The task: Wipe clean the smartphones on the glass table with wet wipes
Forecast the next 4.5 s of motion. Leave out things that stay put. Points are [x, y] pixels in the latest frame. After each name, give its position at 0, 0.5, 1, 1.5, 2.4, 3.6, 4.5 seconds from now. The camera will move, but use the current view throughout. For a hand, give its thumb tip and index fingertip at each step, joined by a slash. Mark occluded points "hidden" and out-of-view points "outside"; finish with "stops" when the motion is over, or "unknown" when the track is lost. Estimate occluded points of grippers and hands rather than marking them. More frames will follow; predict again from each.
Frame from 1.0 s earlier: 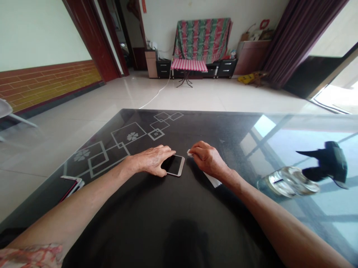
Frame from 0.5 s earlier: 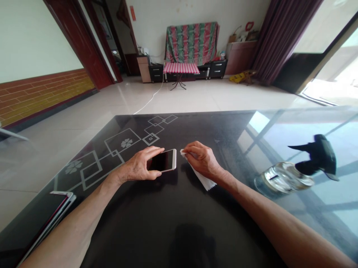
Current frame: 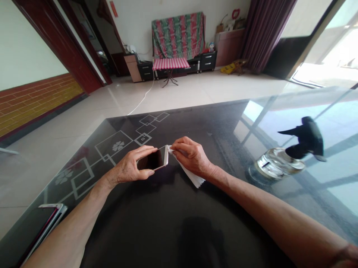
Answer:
white wet wipe: [190, 173] [188, 176] [184, 181] [183, 184] [188, 174] [187, 175] [187, 176]
left hand: [151, 169]/[158, 150] [151, 169]/[157, 147] [149, 167]/[154, 143] [149, 167]/[154, 144] [153, 172]/[159, 148] stops
right hand: [174, 150]/[170, 151] [173, 151]/[167, 152] [170, 156]/[162, 157] [168, 160]/[159, 160] [175, 149]/[168, 150] [174, 151]/[168, 151] [175, 152]/[170, 152]

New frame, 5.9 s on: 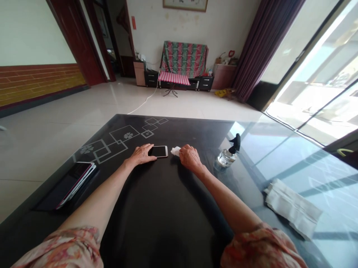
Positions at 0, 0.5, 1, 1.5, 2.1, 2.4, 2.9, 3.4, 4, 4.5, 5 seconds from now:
small white smartphone: [158, 151] [157, 152] [179, 145] [187, 146] [193, 145] [194, 145] stops
white wet wipe: [179, 153] [180, 173] [187, 177] stops
left hand: [156, 157]/[154, 144] [158, 157]/[153, 145] [182, 149]/[175, 142] [182, 145]/[181, 141] [183, 144]/[187, 142] [184, 145]/[189, 143] [186, 146]/[192, 143] [186, 146]/[192, 143] [186, 145]/[191, 143] [187, 146]/[191, 143] [190, 153]/[194, 142]
right hand: [181, 152]/[180, 154] [180, 175]/[177, 169] [192, 154]/[187, 150] [188, 155]/[193, 144] [193, 154]/[198, 143] [192, 154]/[198, 143] [193, 153]/[200, 143] [200, 155]/[204, 143] [207, 152]/[206, 145] stops

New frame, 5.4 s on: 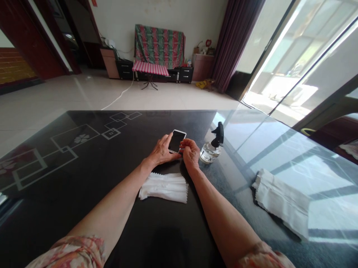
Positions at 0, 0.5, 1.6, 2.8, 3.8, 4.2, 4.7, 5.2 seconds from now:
small white smartphone: [176, 141] [173, 143] [164, 141] [173, 144] stops
left hand: [178, 154]/[173, 133] [163, 151]/[166, 132] [150, 141]/[149, 132] [161, 149]/[167, 137] [167, 151]/[171, 139] [161, 153]/[166, 141] [2, 215]/outside outside
right hand: [186, 149]/[183, 141] [190, 148]/[193, 137] [179, 152]/[180, 137] [183, 147]/[181, 140] [183, 147]/[183, 140] [183, 145]/[185, 137] [101, 170]/[93, 166] outside

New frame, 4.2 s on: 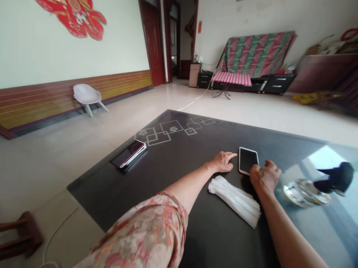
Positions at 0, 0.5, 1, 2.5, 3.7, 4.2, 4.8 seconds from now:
white wet wipe: [235, 199] [235, 199] [235, 199] [235, 199] [235, 199] [225, 189] [218, 161]
dark purple smartphone: [128, 153] [128, 153] [133, 153] [205, 160] stops
left hand: [230, 163]/[238, 155] [150, 154]/[149, 142] [125, 164]/[119, 154] [203, 169]/[200, 154] [199, 162]/[200, 148] stops
right hand: [258, 167]/[264, 160] [190, 155]/[185, 150] [139, 148]/[138, 142] [224, 158]/[222, 155] [229, 164]/[224, 160] [226, 194]/[222, 188] [218, 158]/[216, 156]

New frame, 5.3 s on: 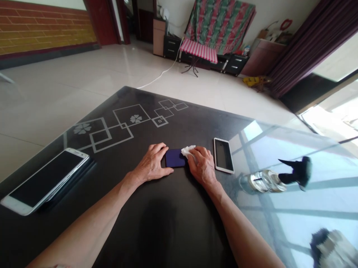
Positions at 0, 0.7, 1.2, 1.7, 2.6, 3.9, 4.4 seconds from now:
white wet wipe: [191, 154] [194, 152] [188, 153] [182, 158] [174, 160] [193, 161] [192, 161]
dark purple smartphone: [180, 158] [182, 156] [180, 156] [187, 157] [187, 156] [181, 156] [181, 156]
right hand: [190, 156]/[188, 152] [193, 153]/[190, 149] [188, 155]/[183, 152] [176, 156]/[172, 155] [172, 155]/[170, 155] [194, 149]/[191, 149] [193, 149]/[190, 149]

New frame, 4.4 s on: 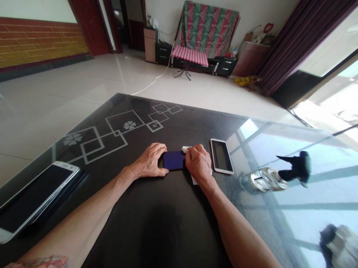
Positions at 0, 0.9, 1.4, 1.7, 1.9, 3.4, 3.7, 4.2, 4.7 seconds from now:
white wet wipe: [190, 164] [191, 162] [191, 163] [191, 163] [191, 162] [189, 154] [185, 166] [189, 151] [187, 180]
left hand: [166, 171]/[169, 154] [173, 172]/[165, 158] [182, 137]/[188, 136] [179, 137]/[185, 135] [173, 143]/[180, 137] [170, 146]/[179, 135] [169, 145]/[179, 135] [169, 145]/[179, 135] [171, 144]/[178, 142]
right hand: [190, 152]/[186, 152] [190, 151]/[186, 151] [190, 151]/[186, 149] [190, 151]/[187, 149] [190, 151]/[186, 149] [177, 152]/[175, 152] [174, 165]/[172, 167] [178, 151]/[175, 150] [174, 167]/[170, 169]

